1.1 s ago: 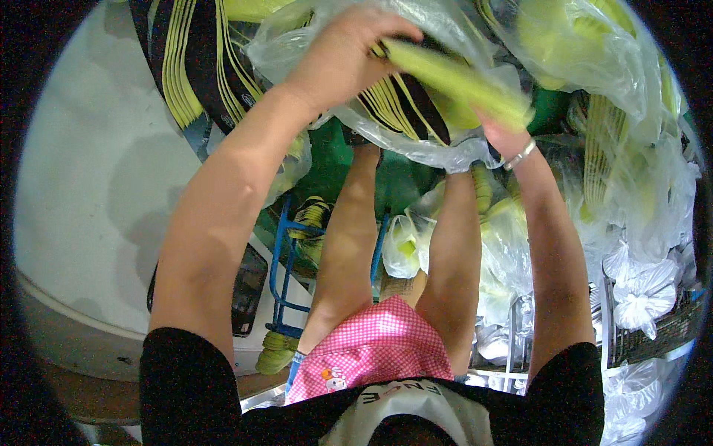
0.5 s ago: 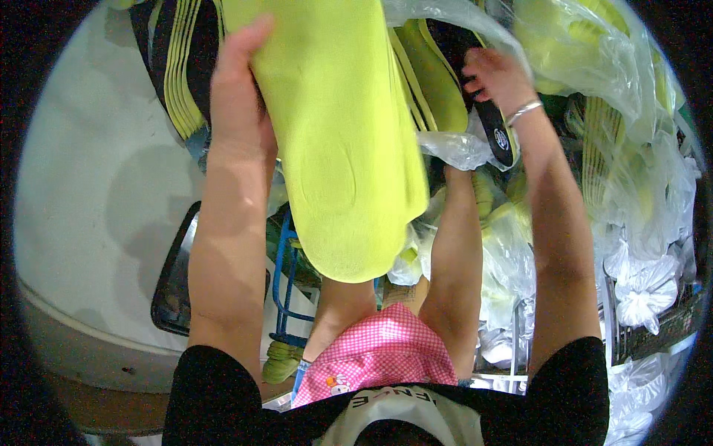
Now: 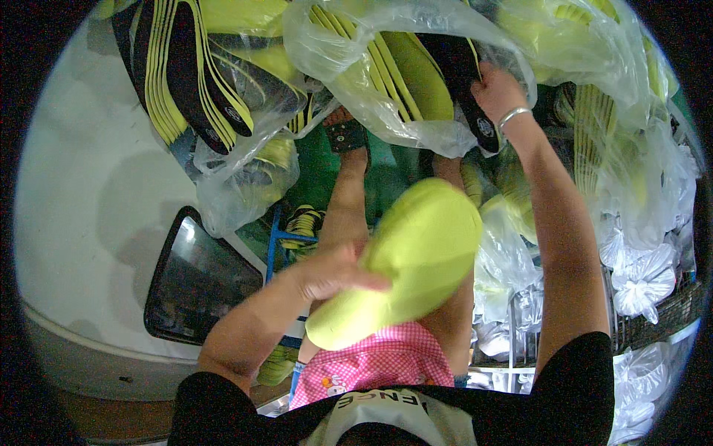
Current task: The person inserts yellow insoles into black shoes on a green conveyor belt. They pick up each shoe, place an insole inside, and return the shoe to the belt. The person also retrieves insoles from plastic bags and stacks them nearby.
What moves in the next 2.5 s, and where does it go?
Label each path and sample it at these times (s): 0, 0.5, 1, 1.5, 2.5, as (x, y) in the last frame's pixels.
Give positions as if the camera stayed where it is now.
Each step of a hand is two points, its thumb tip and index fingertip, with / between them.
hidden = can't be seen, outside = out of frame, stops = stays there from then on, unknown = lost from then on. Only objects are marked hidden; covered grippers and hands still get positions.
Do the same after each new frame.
stack of yellow and black insoles: (401, 262) (407, 389) (408, 384) (401, 236) (368, 136)
black insoles with white logo and yellow underside: (465, 80) (467, 78) (445, 81) (393, 84) (411, 94)
left hand: (384, 289)/(396, 265) (414, 388)/(423, 373) (387, 392)/(407, 362) (373, 278)/(372, 220) (353, 137)/(361, 117)
right hand: (471, 83)/(479, 74) (479, 70)/(486, 55) (452, 69)/(462, 60) (412, 99)/(421, 72) (435, 78)/(448, 57)

